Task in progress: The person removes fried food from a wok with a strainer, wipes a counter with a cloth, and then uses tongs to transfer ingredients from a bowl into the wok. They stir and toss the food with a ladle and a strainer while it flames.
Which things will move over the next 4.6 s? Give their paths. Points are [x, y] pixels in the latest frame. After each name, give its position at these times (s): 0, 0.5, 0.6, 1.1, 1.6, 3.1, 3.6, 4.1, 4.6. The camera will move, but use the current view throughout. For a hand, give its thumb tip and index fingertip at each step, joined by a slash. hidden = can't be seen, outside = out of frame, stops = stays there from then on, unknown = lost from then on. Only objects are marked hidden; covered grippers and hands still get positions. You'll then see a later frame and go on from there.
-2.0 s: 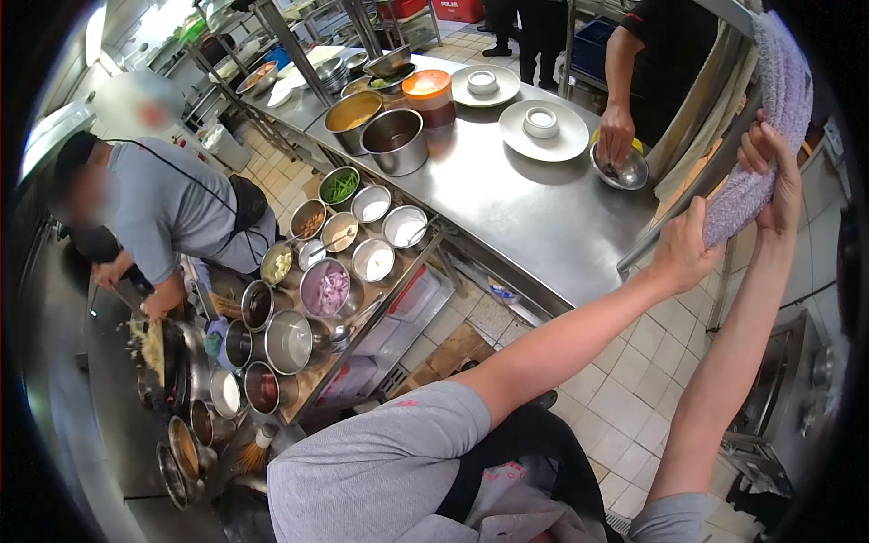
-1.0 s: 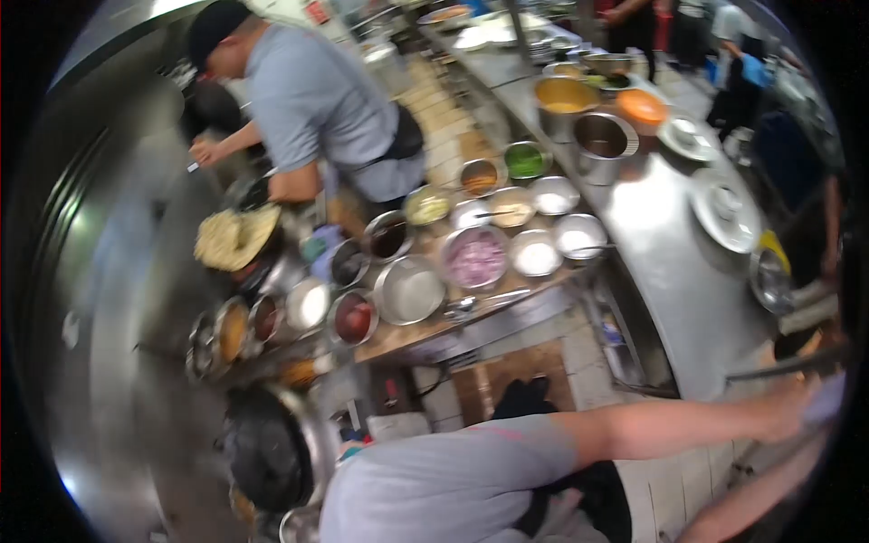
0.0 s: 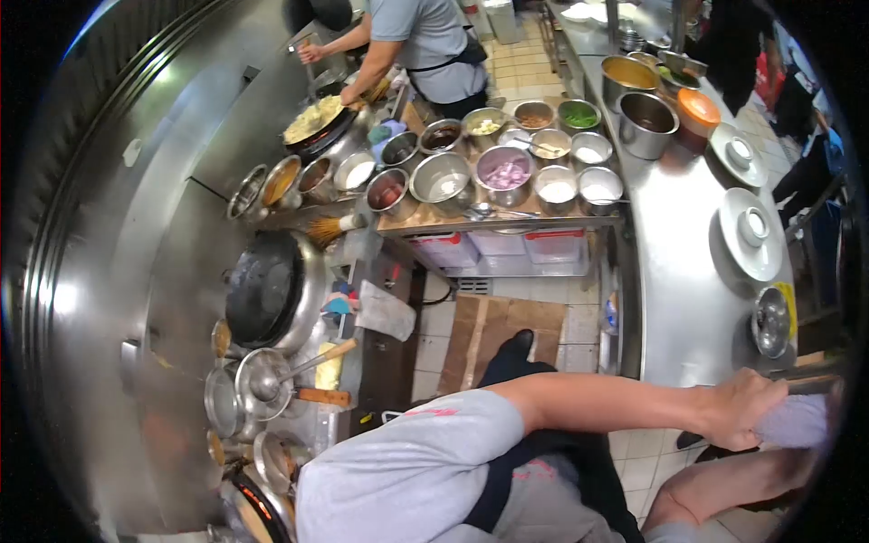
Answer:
left hand: [753, 430]/[767, 401] [754, 429]/[774, 393] [752, 423]/[768, 389] [750, 400]/[758, 372] [757, 410]/[762, 383] [470, 538]/[469, 536] outside outside outside

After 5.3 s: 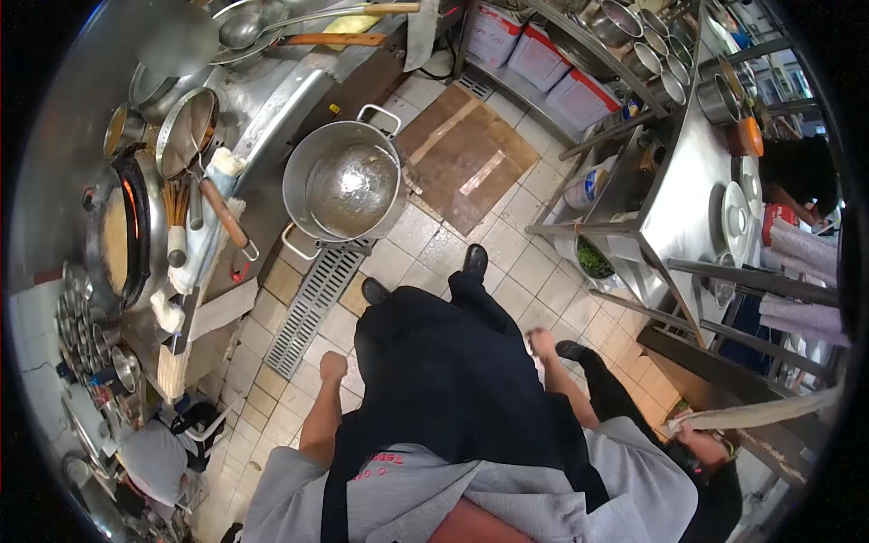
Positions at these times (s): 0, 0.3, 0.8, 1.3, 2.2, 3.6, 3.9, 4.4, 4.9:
left hand: [341, 360]/[341, 364] [394, 340]/[378, 332] [402, 338]/[396, 331] [398, 295]/[395, 282] [456, 240]/[450, 242] [456, 250]/[451, 254] [459, 241]/[453, 245] [456, 249]/[454, 253] [461, 264]/[454, 266]
right hand: [531, 331]/[528, 336] [584, 261]/[581, 266] [564, 286]/[567, 292] [574, 207]/[576, 212] [559, 110]/[558, 112] [576, 120]/[576, 122] [580, 122]/[580, 124] [567, 127]/[568, 129] [549, 134]/[550, 134]

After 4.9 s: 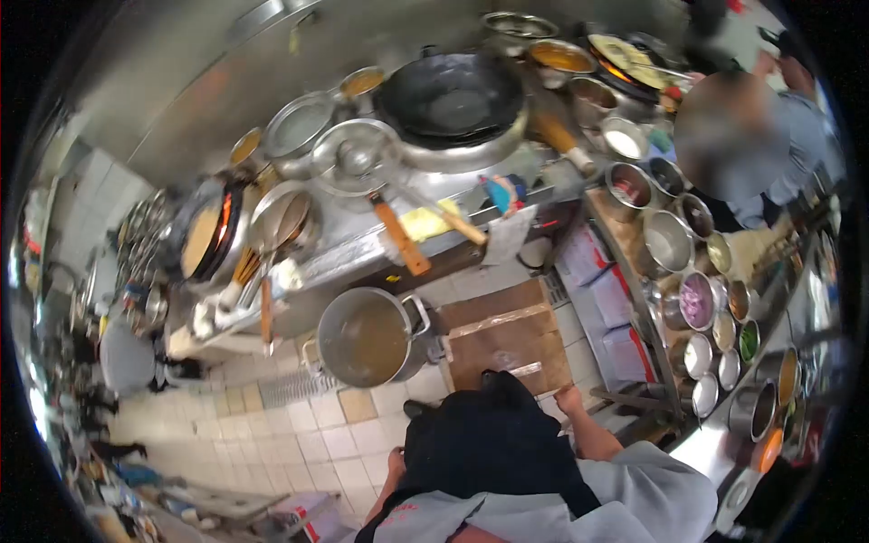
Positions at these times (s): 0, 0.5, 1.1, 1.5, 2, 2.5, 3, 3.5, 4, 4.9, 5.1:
wire mesh strainer with wooden handle: [280, 227] [280, 227] [280, 229] [208, 184] [205, 230] [176, 249] [179, 238] [186, 240] [182, 249] [189, 218] [177, 207]
left hand: [408, 451]/[404, 448] [395, 485]/[391, 484] [340, 512]/[341, 509] [328, 508]/[332, 509] [292, 484]/[291, 480] [306, 496]/[309, 496] [290, 492]/[292, 492] [297, 493]/[299, 494] [310, 497]/[312, 496] [329, 500]/[330, 500] [321, 502]/[323, 502]
right hand: [556, 392]/[559, 392] [518, 386]/[519, 386] [259, 328]/[269, 328] [215, 301]/[220, 303] [190, 269]/[191, 272] [172, 298]/[172, 286] [170, 290]/[173, 279] [176, 285]/[181, 278] [178, 282]/[180, 272] [183, 257]/[188, 251] [173, 257]/[178, 247]

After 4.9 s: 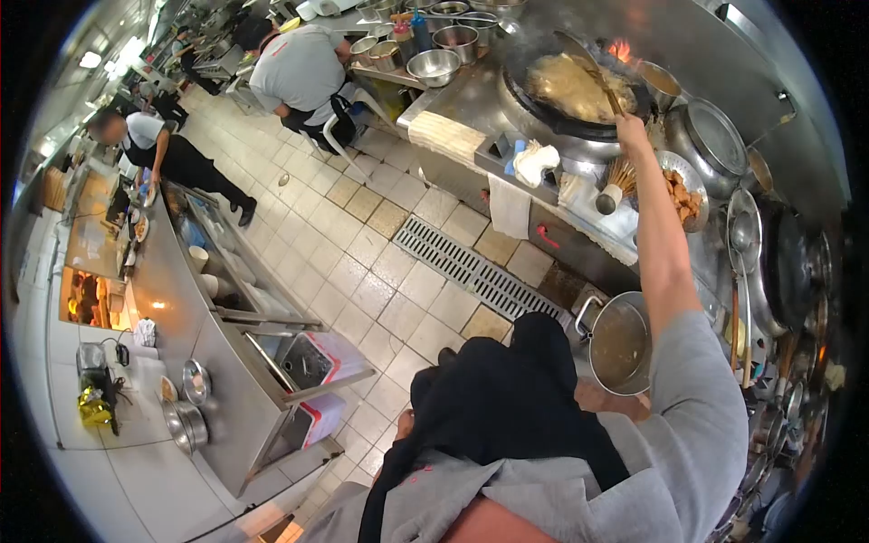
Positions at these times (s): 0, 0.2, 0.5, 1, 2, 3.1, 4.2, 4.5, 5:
wire mesh strainer with wooden handle: [584, 61] [588, 39] [540, 48] [570, 69] [620, 81] [774, 162] [566, 62] [561, 40] [613, 72]
left hand: [417, 411]/[413, 408] [414, 411]/[411, 409] [414, 405]/[413, 401] [411, 398]/[408, 394] [422, 401]/[421, 394] [377, 371]/[378, 366] [397, 348]/[397, 342] [377, 343]/[378, 335] [367, 352]/[369, 347]
right hand: [620, 113]/[620, 111] [615, 98]/[619, 96] [599, 113]/[599, 121] [629, 154]/[629, 147] [647, 143]/[641, 150] [730, 250]/[738, 245] [613, 118]/[608, 121] [607, 111]/[605, 109] [632, 130]/[630, 136]

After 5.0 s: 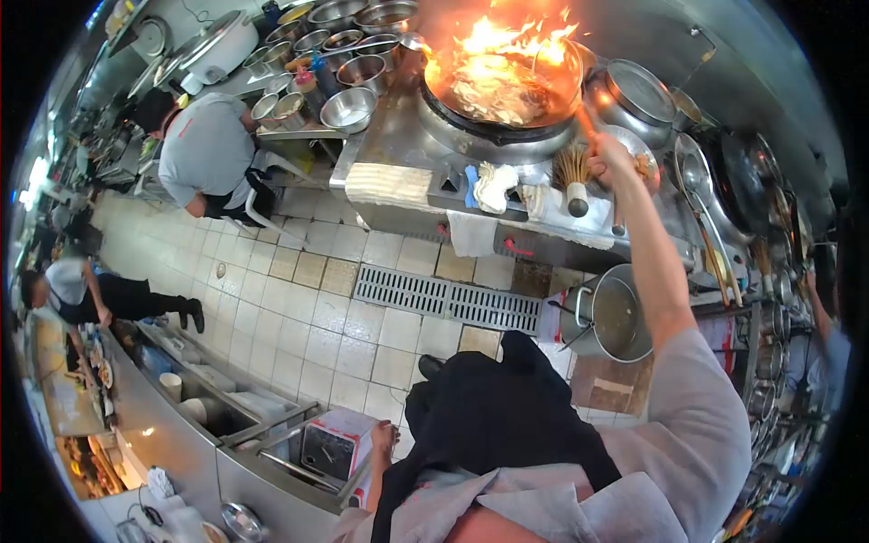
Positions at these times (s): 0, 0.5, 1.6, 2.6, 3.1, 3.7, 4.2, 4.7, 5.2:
wire mesh strainer with wooden handle: [559, 75] [522, 81] [607, 63] [529, 79] [544, 70] [535, 73] [561, 73] [571, 72] [547, 92]
left hand: [393, 427]/[390, 420] [457, 456]/[451, 453] [467, 464]/[463, 459] [453, 468]/[449, 464] [457, 463]/[450, 460] [453, 453]/[446, 448] [452, 458]/[445, 454] [461, 448]/[451, 440] [458, 460]/[451, 458]
right hand: [592, 130]/[591, 137] [566, 122]/[569, 129] [634, 125]/[633, 113] [577, 139]/[574, 128] [578, 132]/[575, 128] [561, 121]/[556, 125] [609, 155]/[605, 143] [603, 133]/[600, 136] [573, 136]/[571, 141]

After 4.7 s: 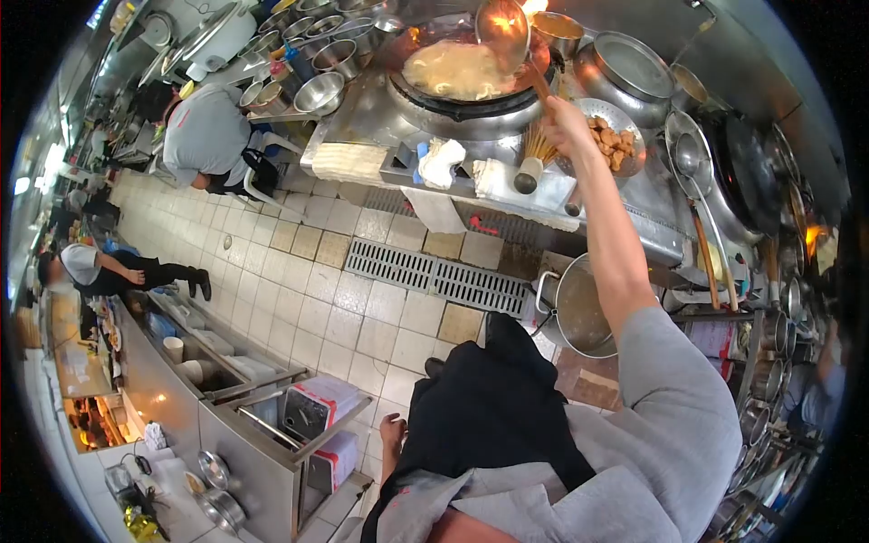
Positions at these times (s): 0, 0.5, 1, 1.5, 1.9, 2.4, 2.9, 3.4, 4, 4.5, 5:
wire mesh strainer with wooden handle: [506, 38] [477, 62] [505, 36] [592, 39] [513, 52] [489, 51] [528, 32] [588, 34] [456, 48] [488, 20] [441, 25]
left hand: [404, 422]/[398, 413] [414, 435]/[409, 432] [410, 430]/[404, 427] [416, 427]/[409, 424] [415, 421]/[409, 416] [423, 439]/[417, 432] [415, 416]/[409, 409] [419, 424]/[414, 419] [412, 415]/[410, 412] [390, 398]/[388, 391] [379, 396]/[376, 391]
right hand: [549, 100]/[546, 104] [511, 105]/[507, 111] [553, 111]/[549, 125] [601, 125]/[602, 117] [535, 107]/[534, 109] [538, 111]/[534, 113] [584, 116]/[580, 109] [608, 130]/[615, 115] [524, 126]/[526, 112] [538, 123]/[543, 107] [482, 83]/[481, 79]

